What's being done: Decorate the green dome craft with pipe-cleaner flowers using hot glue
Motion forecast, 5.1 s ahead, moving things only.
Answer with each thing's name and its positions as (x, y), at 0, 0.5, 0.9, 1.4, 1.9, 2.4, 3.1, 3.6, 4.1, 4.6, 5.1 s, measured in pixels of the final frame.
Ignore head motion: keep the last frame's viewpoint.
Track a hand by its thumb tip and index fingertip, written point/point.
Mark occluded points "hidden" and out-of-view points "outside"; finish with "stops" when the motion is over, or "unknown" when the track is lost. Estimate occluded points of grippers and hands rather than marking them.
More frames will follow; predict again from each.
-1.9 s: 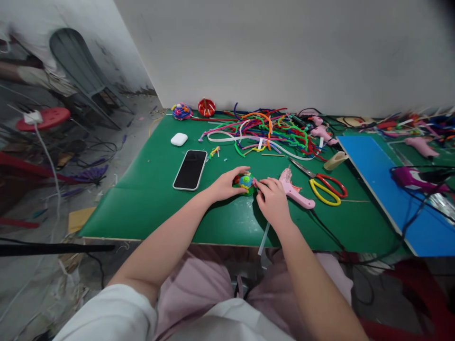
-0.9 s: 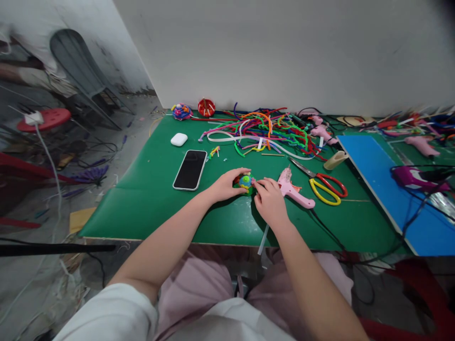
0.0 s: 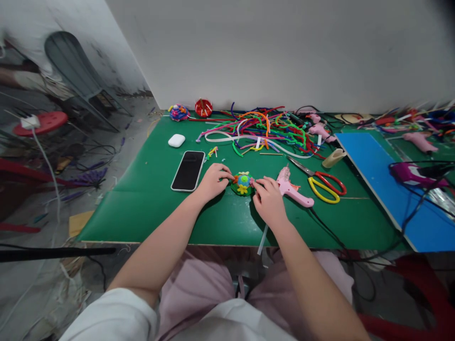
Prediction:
green dome craft with flowers: (242, 183) (243, 183) (245, 185) (246, 179) (250, 174) stops
pink hot glue gun: (290, 189) (290, 189) (290, 189) (290, 189) (290, 189) (290, 189) (285, 184) (288, 183) (307, 179) (281, 189) (281, 188)
small beige cup: (333, 158) (333, 158) (333, 158) (338, 158) (333, 160) (294, 152) (221, 153) (221, 159) (214, 157) (221, 160) (221, 162)
left hand: (225, 179)/(234, 181) (236, 182)/(240, 168) (249, 199)/(252, 167) (252, 187)/(251, 160) (260, 178)/(249, 156) (254, 174)/(250, 151) (225, 160)/(224, 152) (226, 164)/(223, 162) (220, 159)/(215, 158) (226, 164)/(221, 164) (249, 177)/(252, 158)
right hand: (258, 192)/(251, 181) (260, 188)/(255, 181) (266, 187)/(262, 180) (343, 161)/(345, 154) (331, 158)/(333, 159) (297, 155)/(297, 157) (286, 189)/(287, 180) (289, 191)/(290, 184) (295, 189)/(291, 189) (274, 198)/(276, 206) (273, 198)/(275, 206)

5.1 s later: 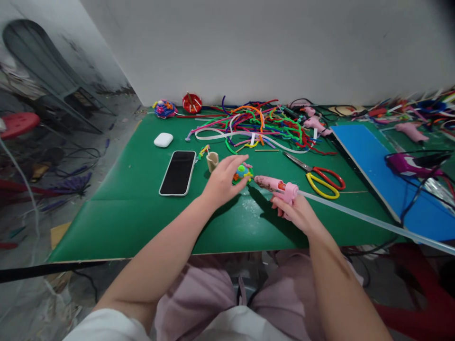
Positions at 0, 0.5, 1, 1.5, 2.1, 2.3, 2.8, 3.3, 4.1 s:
pink hot glue gun: (280, 188) (279, 187) (286, 187) (283, 186) (284, 187) (284, 187) (284, 187) (287, 187) (294, 183)
left hand: (246, 177)/(248, 156) (250, 187)/(249, 154) (249, 182)/(245, 148) (250, 183)/(245, 149) (250, 183)/(245, 149) (250, 183)/(246, 149) (250, 182)/(246, 149) (249, 183)/(248, 150) (214, 160)/(205, 155)
right hand: (272, 198)/(274, 206) (271, 197)/(273, 206) (276, 198)/(276, 203) (273, 198)/(273, 201) (273, 198)/(274, 201) (273, 198)/(273, 201) (274, 198)/(273, 202) (276, 198)/(276, 200) (284, 194)/(279, 189)

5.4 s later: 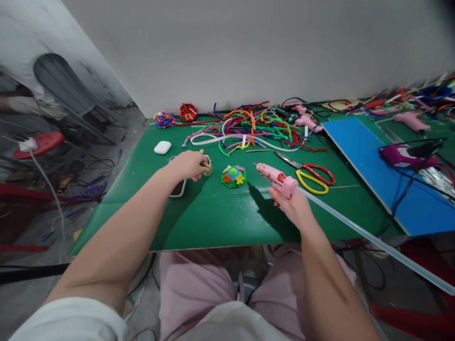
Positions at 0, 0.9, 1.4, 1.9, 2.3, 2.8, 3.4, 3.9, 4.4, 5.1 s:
left hand: (209, 171)/(207, 174) (209, 167)/(207, 172) (209, 170)/(207, 172) (205, 170)/(206, 171) (210, 163)/(208, 166) (245, 176)/(246, 182) (240, 168)/(242, 174) (227, 164)/(231, 164) (227, 165)/(233, 166) (227, 168)/(233, 162)
right hand: (269, 189)/(273, 196) (267, 190)/(268, 190) (267, 190)/(267, 187) (266, 192)/(270, 191) (273, 191)/(282, 181) (250, 179)/(248, 177) (244, 171)/(243, 172) (258, 175)/(258, 177) (260, 174)/(258, 179) (247, 179)/(247, 179)

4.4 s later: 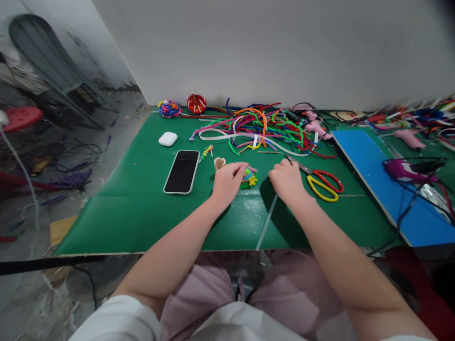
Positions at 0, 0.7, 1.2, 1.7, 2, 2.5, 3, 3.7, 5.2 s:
left hand: (247, 166)/(250, 167) (245, 169)/(251, 163) (242, 176)/(248, 162) (243, 176)/(249, 162) (243, 177)/(249, 163) (243, 177)/(248, 162) (243, 176)/(249, 163) (243, 177)/(250, 164) (254, 188)/(253, 166)
right hand: (274, 176)/(271, 181) (261, 181)/(261, 181) (257, 182)/(256, 182) (255, 181)/(256, 181) (255, 181)/(256, 182) (259, 185)/(256, 184) (257, 187)/(252, 183) (256, 186)/(252, 182) (259, 185)/(256, 181)

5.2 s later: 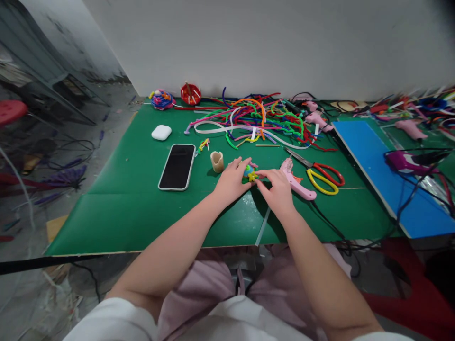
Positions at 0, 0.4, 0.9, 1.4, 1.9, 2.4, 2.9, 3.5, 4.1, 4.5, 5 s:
green dome craft with flowers: (250, 172) (250, 173) (251, 172) (255, 168) (262, 166) (266, 158) (261, 162) (266, 159) (255, 160) (255, 161) (251, 157)
pink hot glue gun: (295, 182) (295, 182) (295, 182) (295, 182) (295, 182) (295, 182) (295, 182) (295, 182) (290, 175) (292, 174) (309, 185)
left hand: (252, 183)/(251, 160) (254, 185)/(252, 159) (253, 184)/(254, 155) (262, 178)/(254, 149) (266, 186)/(261, 146) (265, 180)/(253, 144) (247, 163)/(247, 145) (243, 160)/(252, 158) (245, 161)/(248, 160) (246, 162)/(248, 161) (249, 162)/(249, 158)
right hand: (258, 180)/(255, 175) (261, 176)/(266, 176) (273, 171)/(266, 169) (280, 169)/(274, 166) (273, 171)/(273, 174) (276, 170)/(279, 170) (273, 171)/(268, 169) (281, 165)/(278, 170) (289, 183)/(290, 174) (292, 185)/(291, 174) (291, 197)/(285, 190)

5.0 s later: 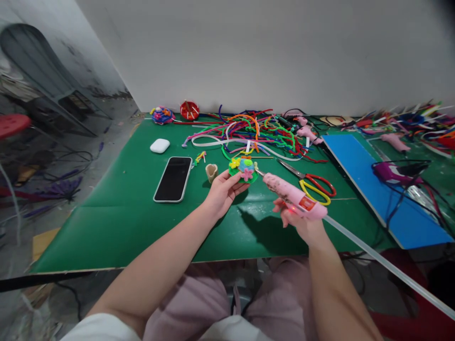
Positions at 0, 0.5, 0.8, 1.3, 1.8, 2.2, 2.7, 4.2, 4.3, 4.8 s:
green dome craft with flowers: (243, 170) (244, 168) (244, 168) (244, 168) (243, 168) (244, 168) (245, 169) (171, 137) (174, 138) (174, 142)
pink hot glue gun: (295, 197) (285, 199) (285, 200) (284, 200) (283, 200) (282, 199) (281, 199) (269, 178) (263, 184) (263, 184)
left hand: (242, 174)/(242, 170) (242, 175)/(242, 170) (242, 176)/(243, 170) (243, 176)/(243, 170) (242, 176)/(243, 170) (243, 176)/(243, 170) (243, 176)/(243, 170) (169, 145)/(165, 142) (170, 146)/(167, 142) (172, 151)/(170, 145)
right hand: (282, 208)/(277, 201) (273, 211)/(275, 211) (272, 211)/(273, 210) (271, 211)/(268, 201) (270, 211)/(267, 200) (270, 211)/(266, 199) (270, 211)/(265, 200) (270, 183)/(274, 174) (249, 179)/(250, 173) (208, 178)/(212, 173)

